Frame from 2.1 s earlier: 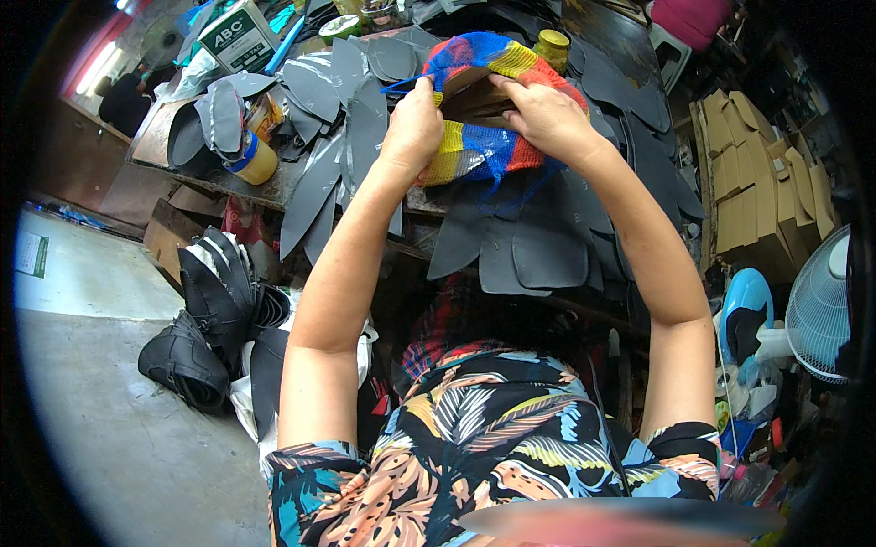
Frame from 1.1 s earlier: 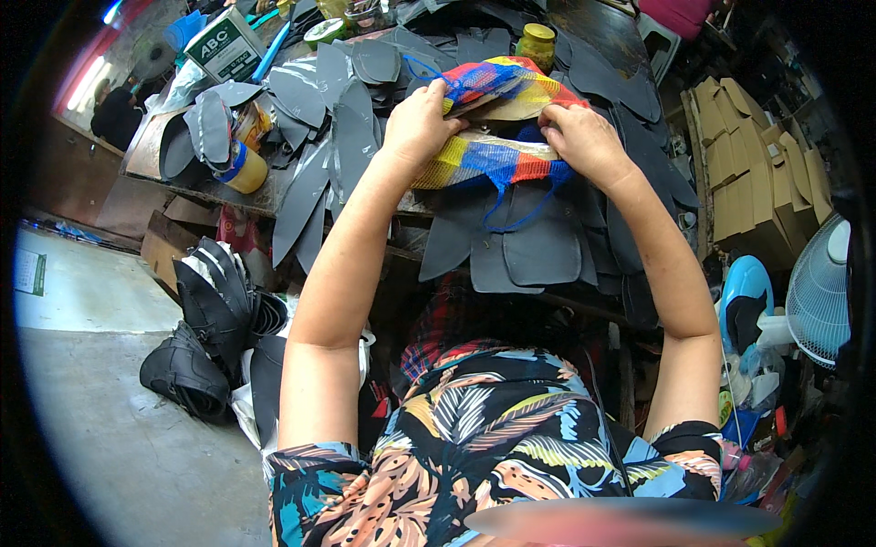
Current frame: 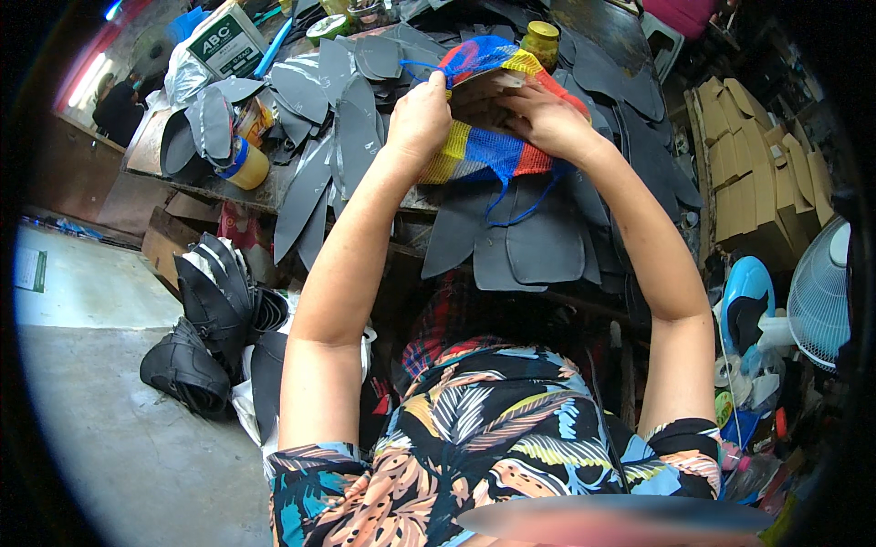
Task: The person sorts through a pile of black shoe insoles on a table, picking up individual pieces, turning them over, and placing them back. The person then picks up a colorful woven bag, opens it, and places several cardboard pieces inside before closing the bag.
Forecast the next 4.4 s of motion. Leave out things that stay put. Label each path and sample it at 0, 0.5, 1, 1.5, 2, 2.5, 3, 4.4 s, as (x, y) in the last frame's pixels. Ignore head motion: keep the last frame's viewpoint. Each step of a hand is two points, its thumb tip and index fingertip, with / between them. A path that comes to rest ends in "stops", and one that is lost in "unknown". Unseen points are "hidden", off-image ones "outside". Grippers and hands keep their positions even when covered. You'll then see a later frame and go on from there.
bunch of brown cardboard patterns: (482, 101) (494, 99) (492, 94) (491, 88) (484, 78) (487, 83) (497, 93) (488, 88)
left hand: (440, 97)/(434, 87) (442, 100)/(437, 89) (443, 100)/(438, 88) (465, 100)/(443, 90) (454, 85)/(438, 82) (464, 98)/(442, 92) (496, 118)/(450, 91) (474, 109)/(448, 88)
right hand: (512, 123)/(500, 100) (539, 102)/(537, 96) (536, 91)/(535, 90) (510, 74)/(517, 67) (506, 146)/(500, 127) (503, 148)/(497, 124) (512, 158)/(504, 140) (504, 150)/(503, 120)

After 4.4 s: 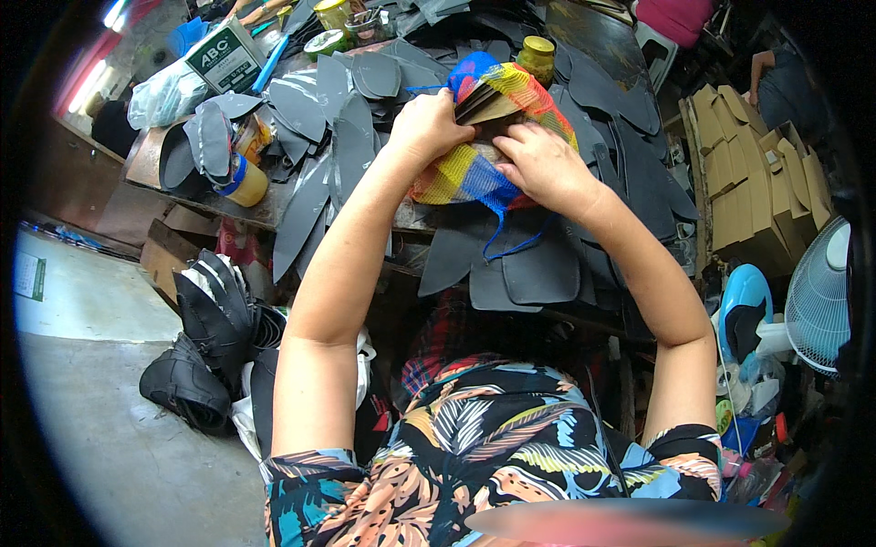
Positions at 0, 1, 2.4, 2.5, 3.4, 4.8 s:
colorful woven mesh bag: (490, 134) (492, 131) (505, 150) (501, 149) (490, 152) (492, 160)
bunch of brown cardboard patterns: (485, 105) (485, 101) (516, 148) (514, 145) (497, 165) (517, 174)
left hand: (471, 127)/(445, 106) (455, 108)/(443, 96) (478, 150)/(459, 130) (474, 147)/(459, 130) (447, 154)/(455, 135) (465, 170)/(458, 144)
right hand: (501, 168)/(499, 138) (494, 162)/(486, 126) (558, 211)/(552, 191) (559, 207)/(554, 186) (547, 171)/(543, 150) (555, 184)/(550, 153)

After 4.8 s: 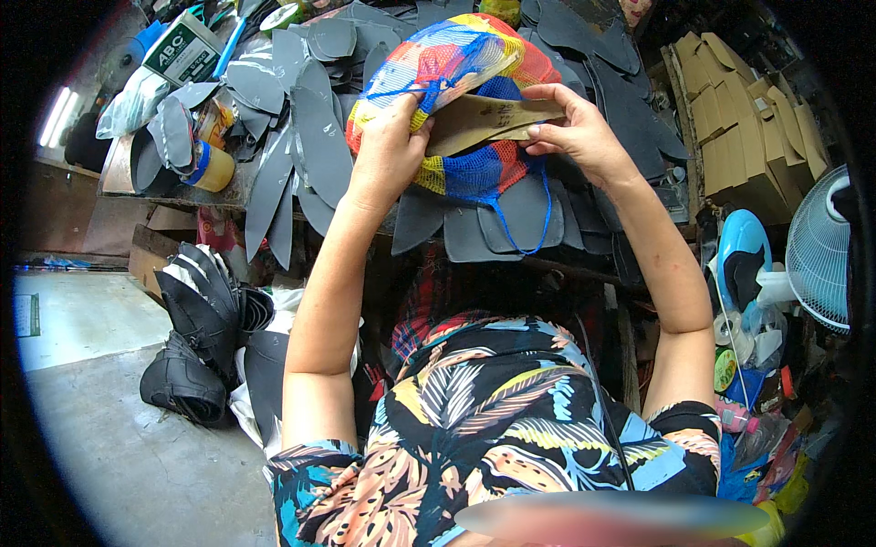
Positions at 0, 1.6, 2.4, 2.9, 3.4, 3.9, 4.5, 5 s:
colorful woven mesh bag: (458, 107) (458, 87) (434, 71) (460, 78) (452, 91) stops
bunch of brown cardboard patterns: (487, 119) (408, 36) (381, 35) (423, 26) (470, 74) (466, 67) (495, 71) (495, 71)
left hand: (431, 120)/(420, 94) (373, 63)/(369, 37) (355, 53)/(344, 32) (381, 78)/(384, 46) (422, 91)/(411, 69) (409, 92)/(407, 48) (445, 132)/(441, 92) (443, 134)/(439, 93)
right hand: (530, 126)/(522, 95) (564, 242)/(554, 193) (571, 245)/(559, 229) (568, 250)/(557, 228) (516, 136)/(500, 99) (478, 94)/(467, 58) (601, 194)/(584, 160) (806, 416)/(803, 437)

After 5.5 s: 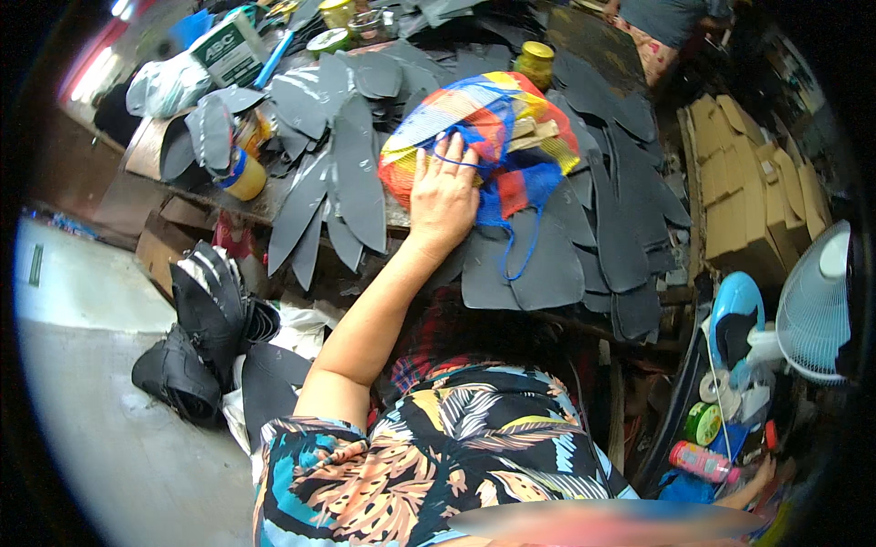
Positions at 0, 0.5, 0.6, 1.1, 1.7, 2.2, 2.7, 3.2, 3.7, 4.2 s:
colorful woven mesh bag: (479, 142) (477, 144) (482, 142) (475, 141) (455, 127) (475, 139) stops
bright blue cloth: (687, 488) (687, 488) (687, 488) (687, 488) (687, 488) (687, 488) (671, 362) (646, 287) hidden hidden
left hand: (470, 183)/(470, 150) (467, 183)/(470, 148) (459, 183)/(464, 149) (446, 174)/(449, 138) (430, 161)/(429, 128) (444, 178)/(445, 141) (454, 183)/(456, 144) (462, 182)/(464, 145) (467, 181)/(468, 144) (456, 177)/(461, 141)

